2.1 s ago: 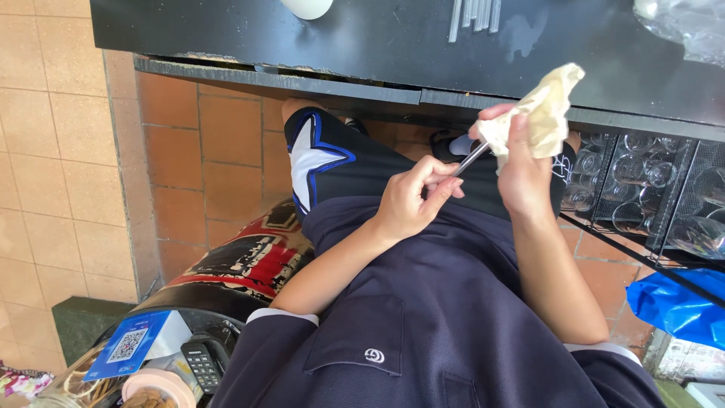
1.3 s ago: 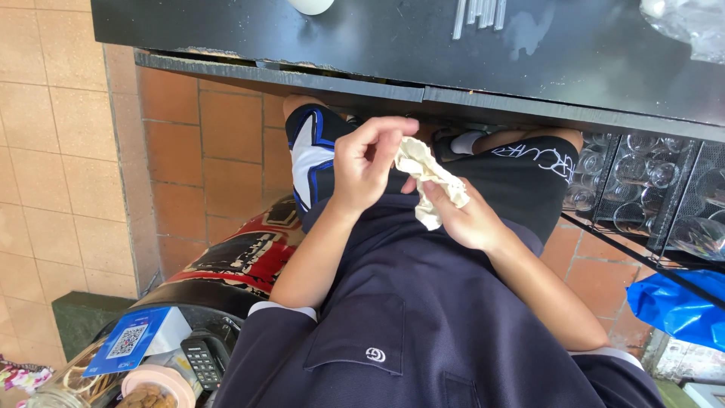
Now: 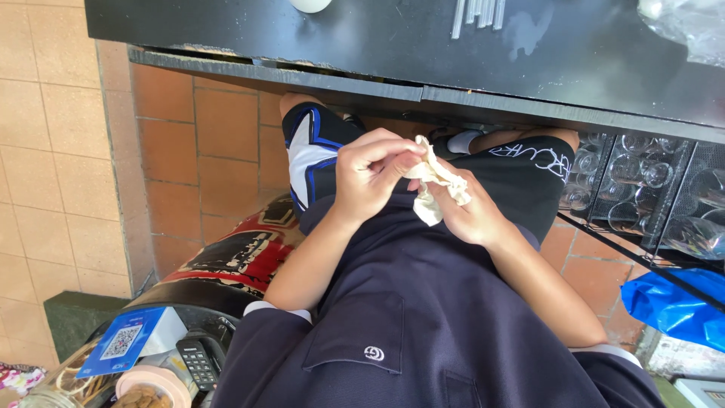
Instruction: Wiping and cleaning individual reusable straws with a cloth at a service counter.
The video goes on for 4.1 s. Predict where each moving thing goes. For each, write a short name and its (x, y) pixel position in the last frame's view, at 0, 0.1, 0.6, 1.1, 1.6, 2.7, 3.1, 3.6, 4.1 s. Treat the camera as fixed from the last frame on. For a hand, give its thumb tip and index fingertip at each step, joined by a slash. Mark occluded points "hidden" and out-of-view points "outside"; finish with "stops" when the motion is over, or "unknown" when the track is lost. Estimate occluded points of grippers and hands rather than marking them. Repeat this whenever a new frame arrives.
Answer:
cream cloth: (434, 178) (428, 174) (436, 179) (420, 177) (429, 172) (429, 168) (425, 175) (428, 166) (420, 172)
left hand: (417, 157)/(418, 146) (407, 149)/(406, 141) (416, 158)/(417, 150) (374, 134)/(371, 126) (397, 144)/(398, 138) (401, 143)/(401, 136) (371, 128)/(367, 118) (404, 149)/(402, 140) (371, 133)/(363, 124)
right hand: (429, 185)/(409, 167) (431, 187)/(419, 187) (432, 184)/(414, 173) (432, 198)/(411, 164) (437, 189)/(418, 174) (438, 188)/(420, 160) (437, 193)/(417, 164) (429, 177)/(411, 152) (431, 192)/(413, 167)

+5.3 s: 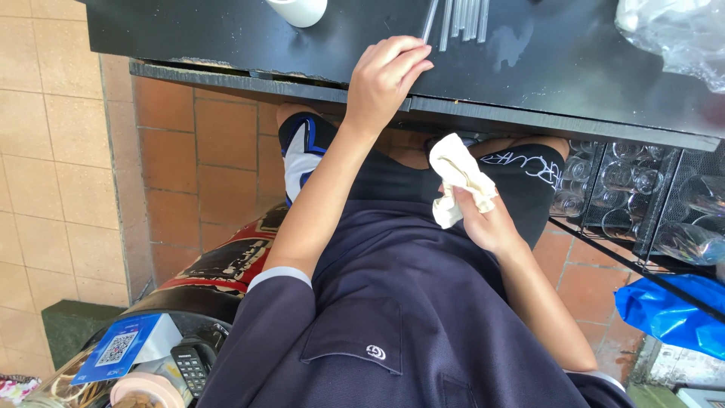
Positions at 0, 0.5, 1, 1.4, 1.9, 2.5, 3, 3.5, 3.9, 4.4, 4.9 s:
cream cloth: (459, 175) (450, 167) (444, 173) (496, 157) (468, 168) (463, 126) (472, 140) (467, 149) (490, 147) (525, 130) (543, 123)
clear straw: hidden hidden hidden hidden hidden (418, 95) (460, 124) (479, 139) (489, 140) (483, 153) (477, 152)
left hand: (431, 65)/(425, 50) (395, 48)/(395, 38) (324, 35)/(311, 24) (188, 38)/(171, 37) outside (357, 125)/(354, 131) (423, 165)/(418, 159) (440, 173)/(439, 165) (448, 180)/(439, 176) (446, 183)/(439, 181) (443, 179)/(434, 176)
right hand: (457, 185)/(443, 180) (455, 183)/(450, 174) (448, 183)/(453, 171) (510, 161)/(521, 159) (478, 175)/(488, 166) (457, 134)/(471, 140) (512, 140)/(455, 122) (471, 138)/(438, 128) (490, 137)/(463, 141) (537, 120)/(494, 104) (550, 110)/(518, 101)

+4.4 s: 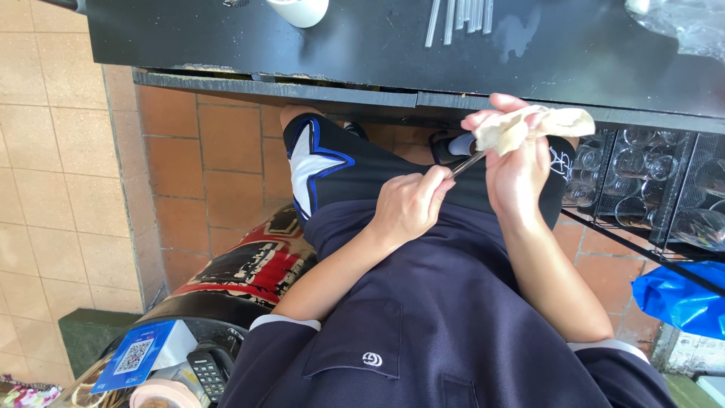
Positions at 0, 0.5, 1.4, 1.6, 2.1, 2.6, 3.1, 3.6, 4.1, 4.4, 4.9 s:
cream cloth: (530, 126) (549, 117) (530, 128) (503, 142) (497, 147) (481, 149) (551, 114) (476, 156) (495, 138) (468, 157) (494, 142)
clear straw: (487, 151) (482, 150) (487, 143) (487, 137) (490, 134) (490, 125) (490, 150) (481, 125) (478, 131) (471, 124) (476, 130)
left hand: (451, 182)/(444, 181) (448, 179)/(439, 176) (453, 182)/(442, 174) (453, 179)/(443, 172) (454, 176)/(439, 177) (441, 166)/(446, 176) (457, 190)/(444, 190) (438, 175)/(436, 175) (445, 187)/(436, 197) (440, 177)/(432, 189) (448, 187)/(437, 192)
right hand: (542, 115)/(497, 101) (556, 103)/(522, 95) (526, 119)/(489, 107) (494, 135)/(468, 121) (488, 140)/(458, 128) (476, 144)/(446, 130) (544, 104)/(522, 88) (464, 146)/(439, 145) (482, 143)/(458, 139) (458, 150)/(433, 145) (478, 135)/(456, 133)

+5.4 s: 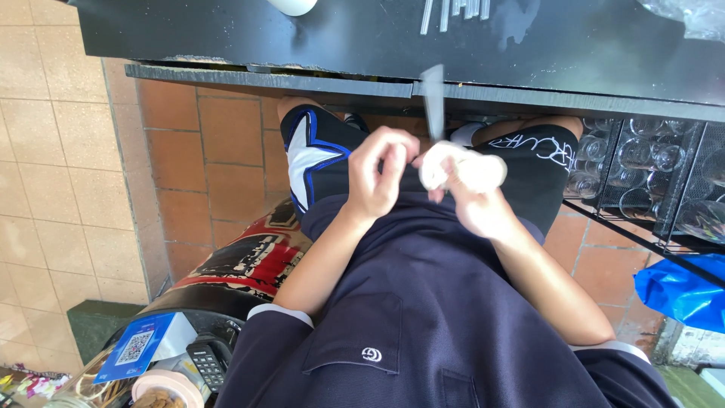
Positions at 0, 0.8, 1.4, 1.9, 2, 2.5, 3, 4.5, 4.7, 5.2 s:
cream cloth: (460, 169) (443, 181) (437, 187) (449, 174) (456, 171) (440, 183) (442, 187) (539, 133) (560, 119) (520, 138)
clear straw: (436, 127) (427, 157) (390, 148) (433, 157) (427, 156) (400, 154) (419, 164) (488, 155) (489, 157) (500, 133)
left hand: (410, 150)/(411, 159) (417, 151)/(420, 137) (359, 120)/(355, 104) (420, 147)/(420, 133) (431, 154)/(428, 141) (378, 133)/(375, 122) (413, 151)/(408, 135) (463, 191)/(449, 191) (464, 191)/(447, 193) (456, 176)/(445, 175)
right hand: (444, 158)/(426, 173) (431, 169)/(411, 170) (427, 181)/(421, 189) (434, 158)/(416, 164) (443, 159)/(427, 163) (436, 178)/(431, 179) (434, 175)/(420, 185) (525, 130)/(487, 118) (551, 110)/(505, 109) (502, 129)/(466, 129)

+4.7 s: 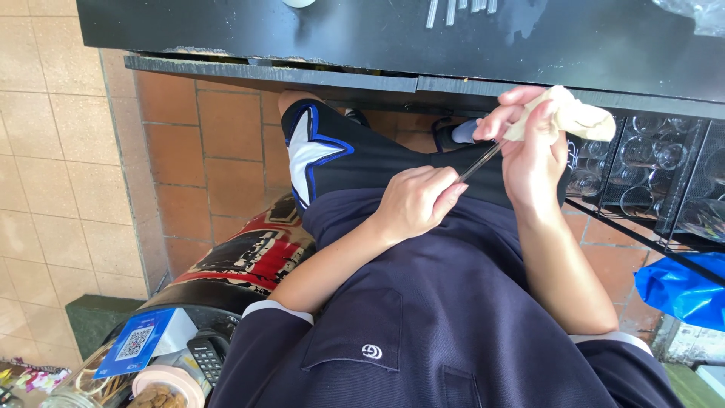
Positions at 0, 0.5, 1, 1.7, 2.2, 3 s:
cream cloth: (564, 116) (523, 134) (547, 130) (511, 152) (549, 119) (526, 134)
clear straw: (492, 153) (503, 129) (487, 154) (514, 126) (510, 124) (497, 126)
left hand: (465, 188)/(448, 190) (458, 173)/(446, 172) (448, 167)/(463, 183) (450, 165)/(457, 158) (459, 173)/(456, 178) (435, 163)/(438, 194)
right hand: (555, 106)/(508, 105) (505, 125)/(469, 125) (533, 125)/(498, 114) (490, 140)/(462, 125) (534, 103)/(501, 94) (505, 123)/(475, 115)

